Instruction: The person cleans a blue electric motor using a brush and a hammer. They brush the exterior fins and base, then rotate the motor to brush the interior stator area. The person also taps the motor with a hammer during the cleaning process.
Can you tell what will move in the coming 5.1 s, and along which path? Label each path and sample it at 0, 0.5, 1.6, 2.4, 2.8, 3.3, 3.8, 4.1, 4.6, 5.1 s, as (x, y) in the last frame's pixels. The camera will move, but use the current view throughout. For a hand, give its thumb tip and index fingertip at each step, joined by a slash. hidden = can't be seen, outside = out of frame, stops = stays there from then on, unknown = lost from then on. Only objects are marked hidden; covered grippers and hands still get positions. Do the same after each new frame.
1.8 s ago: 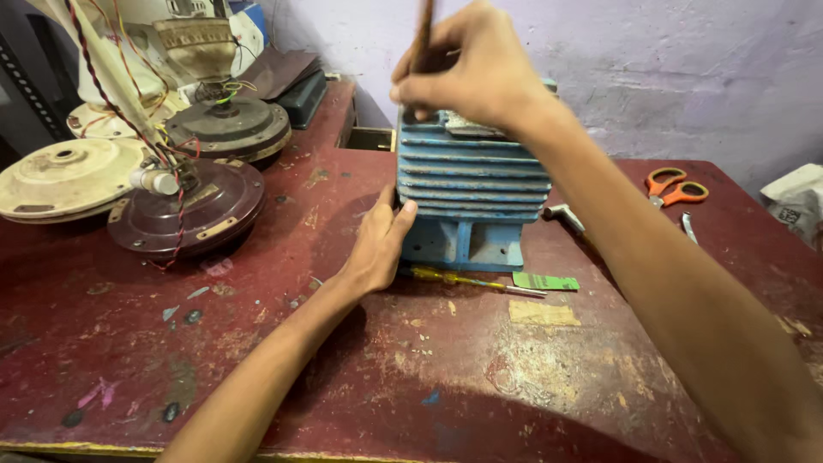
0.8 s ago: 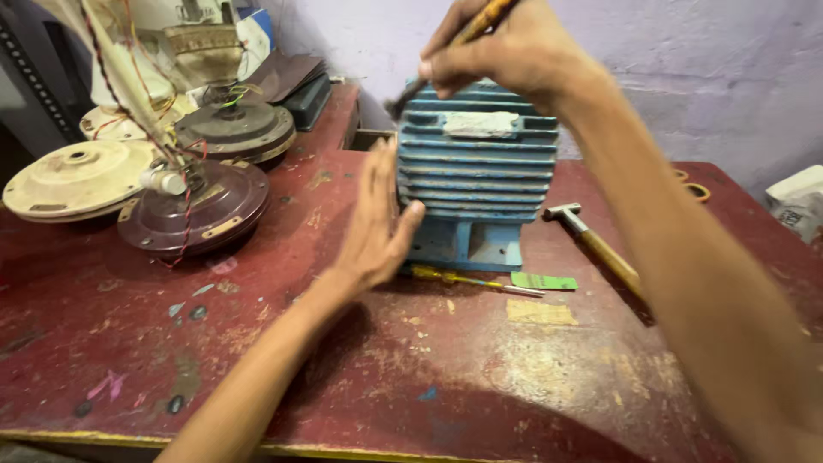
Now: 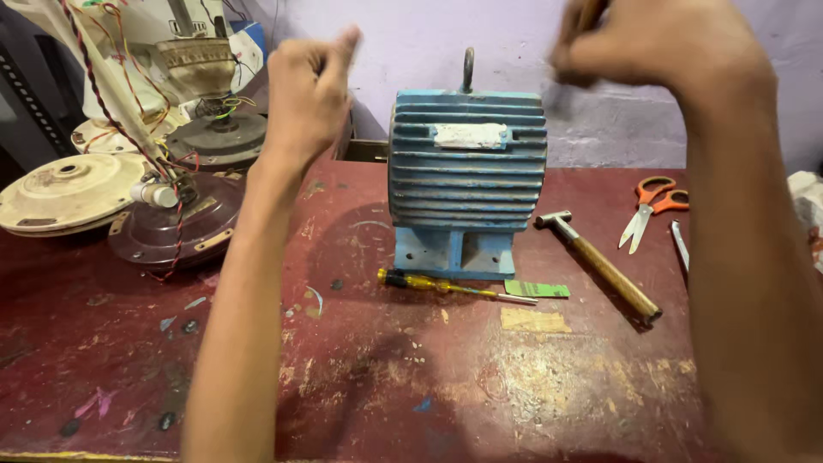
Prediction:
orange-handled paint brush: (585, 19) (682, 31) (563, 36) (547, 45) (612, 1) (584, 22) (563, 33) (556, 45) (587, 21) (557, 25)
left hand: (351, 42)/(337, 88) (435, 106)/(416, 67) (396, 96)/(376, 84) (413, 106)/(368, 46) (406, 105)/(383, 78) (356, 137)/(349, 153) (404, 199)/(384, 136) (415, 208)/(381, 138) (409, 209)/(370, 144) (378, 198)/(374, 190)
right hand: (532, 71)/(527, 64) (605, 53)/(613, 41) (525, 73)/(540, 64) (529, 47)/(543, 45) (574, 29)/(594, 22) (550, 67)/(557, 65) (515, 71)/(529, 63) (522, 78)/(531, 74) (559, 56)/(563, 53) (531, 71)/(529, 68)

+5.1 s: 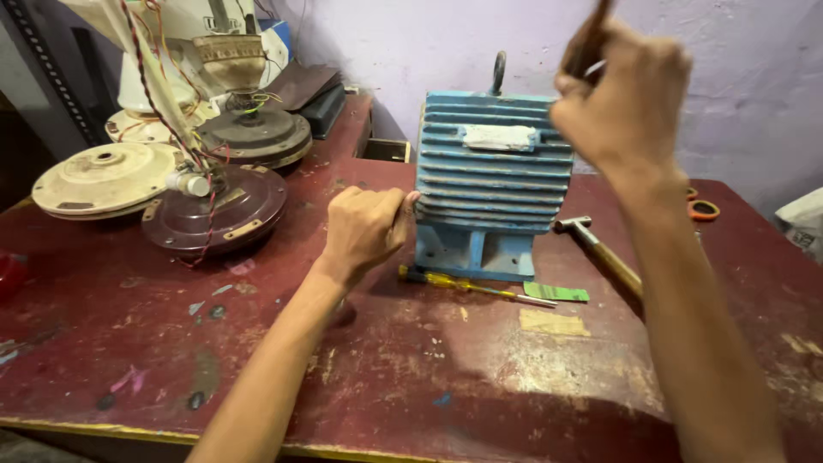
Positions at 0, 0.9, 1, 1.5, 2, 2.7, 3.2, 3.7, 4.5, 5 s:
orange-handled paint brush: (589, 39) (467, 41) (503, 46) (564, 49) (633, 53) (679, 86) (678, 62) (670, 80) (739, 178) (725, 194)
left hand: (405, 197)/(402, 190) (453, 232)/(431, 154) (451, 228)/(431, 153) (452, 226)/(436, 153) (450, 226)/(434, 152) (447, 225)/(428, 151) (451, 227)/(429, 151) stops
right hand: (562, 81)/(560, 78) (452, 65)/(464, 52) (483, 66)/(496, 51) (538, 63)/(550, 53) (595, 73)/(605, 65) (596, 118)/(605, 110) (623, 88)/(643, 76) (621, 114)/(636, 103) (642, 159)/(661, 164) (618, 161)/(632, 166)

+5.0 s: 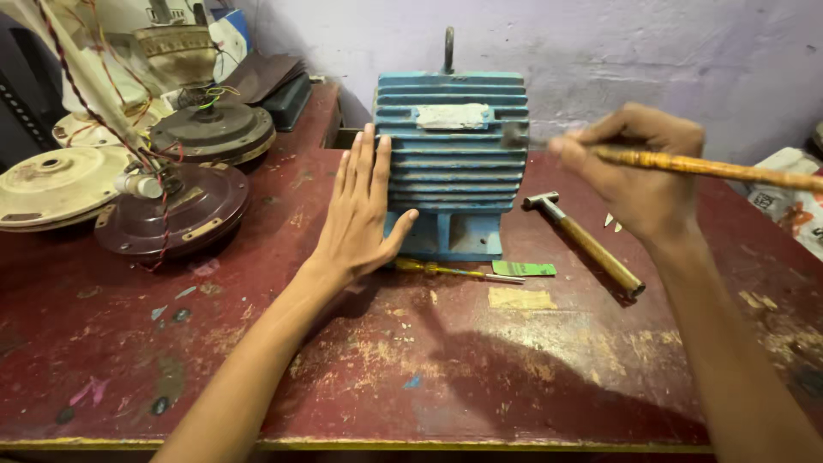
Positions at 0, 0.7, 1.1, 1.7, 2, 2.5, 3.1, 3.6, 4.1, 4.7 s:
orange-handled paint brush: (669, 163) (646, 189) (639, 193) (515, 289) (650, 271) (637, 241) (602, 258) (498, 231) (472, 280) (465, 284)
left hand: (415, 211)/(381, 134) (413, 213)/(380, 135) (414, 214)/(380, 136) (413, 207)/(374, 134) (412, 204)/(370, 133) (412, 203)/(372, 131) (398, 189)/(370, 125) (350, 164)/(350, 128) (359, 166)/(371, 183) (358, 165)/(365, 186)
right hand: (569, 137)/(583, 141) (536, 161)/(545, 153) (526, 165)/(536, 160) (447, 220)/(449, 218) (549, 195)/(562, 194) (521, 206)/(533, 202) (511, 196)/(518, 194) (397, 224)/(402, 219) (424, 248)/(430, 237) (413, 251)/(413, 241)

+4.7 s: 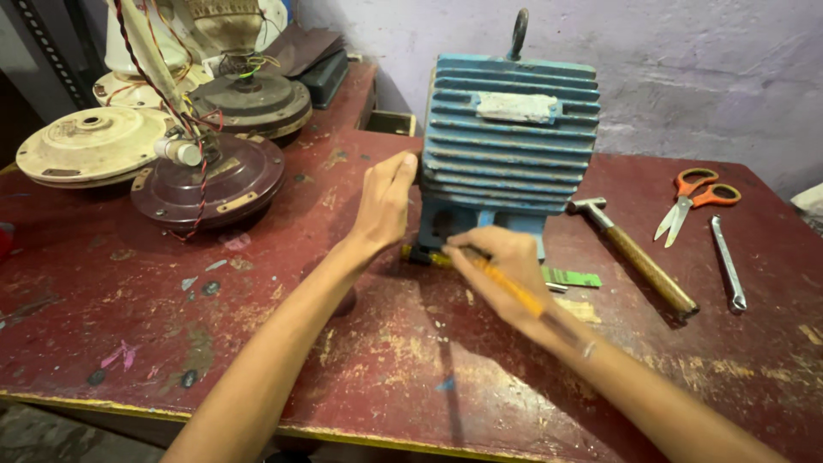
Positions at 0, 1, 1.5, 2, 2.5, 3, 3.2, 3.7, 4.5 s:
orange-handled paint brush: (512, 288) (468, 327) (537, 272) (559, 252) (505, 295) (537, 285) (546, 259) (544, 250) (559, 294)
yellow-handled screwdriver: (440, 260) (440, 260) (440, 260) (440, 260) (456, 272) (497, 295) stops
left hand: (408, 152)/(411, 174) (415, 155)/(422, 166) (419, 156)/(429, 151) (426, 163)/(430, 150) (444, 184)/(426, 133) (450, 183)/(430, 135) (447, 183)/(429, 136) (446, 184)/(431, 141) (426, 184)/(426, 160)
right hand: (458, 248)/(458, 237) (465, 278)/(466, 247) (465, 246)/(473, 245) (473, 251)/(472, 251) (465, 253)/(471, 248) (471, 239)/(474, 239) (470, 242)/(473, 238) (468, 258)/(472, 257) (481, 257)/(484, 248)

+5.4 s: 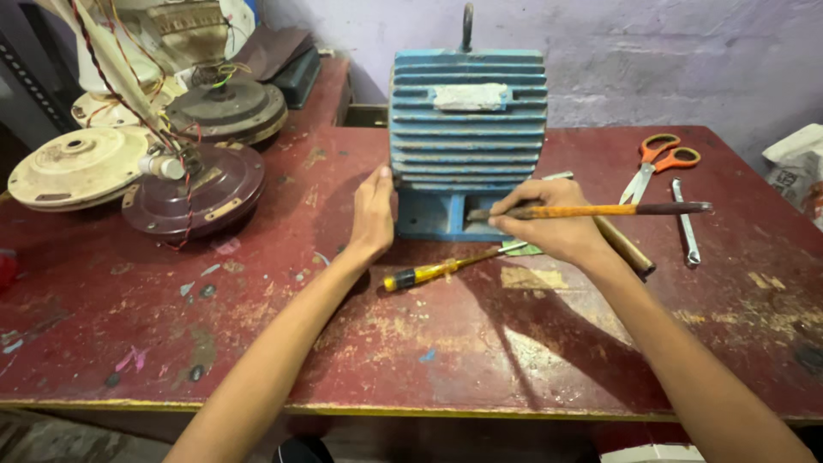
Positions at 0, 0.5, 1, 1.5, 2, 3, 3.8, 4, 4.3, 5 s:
orange-handled paint brush: (585, 211) (559, 240) (529, 290) (601, 202) (541, 264) (546, 262) (481, 302) (486, 314) (494, 321) (549, 244)
left hand: (382, 167)/(402, 168) (379, 168)/(394, 175) (381, 169)/(395, 187) (383, 168)/(395, 187) (383, 168)/(396, 187) (384, 168)/(397, 179) (493, 240)/(509, 196) (518, 263)/(537, 233) (549, 250)/(518, 193) (381, 182)/(390, 172)
right hand: (493, 221)/(494, 214) (486, 216)/(484, 208) (486, 247)/(482, 238) (504, 213)/(512, 218) (487, 236)/(483, 226) (485, 234)/(480, 225) (487, 241)/(483, 234) (486, 244)/(480, 229) (479, 248)/(471, 218) (485, 232)/(486, 222)

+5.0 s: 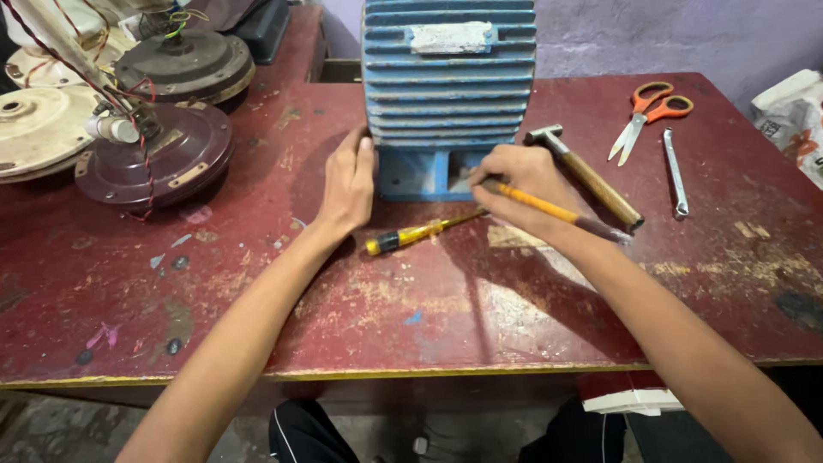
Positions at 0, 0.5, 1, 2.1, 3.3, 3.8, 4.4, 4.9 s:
orange-handled paint brush: (543, 206) (586, 188) (558, 211) (528, 235) (465, 236) (492, 189) (485, 189) (571, 201)
right hand: (475, 195)/(476, 184) (484, 171)/(488, 163) (476, 199)/(473, 192) (483, 188)/(483, 180) (425, 198)/(424, 192) (424, 179)/(426, 177) (412, 202)/(413, 199) (497, 199)/(494, 190)

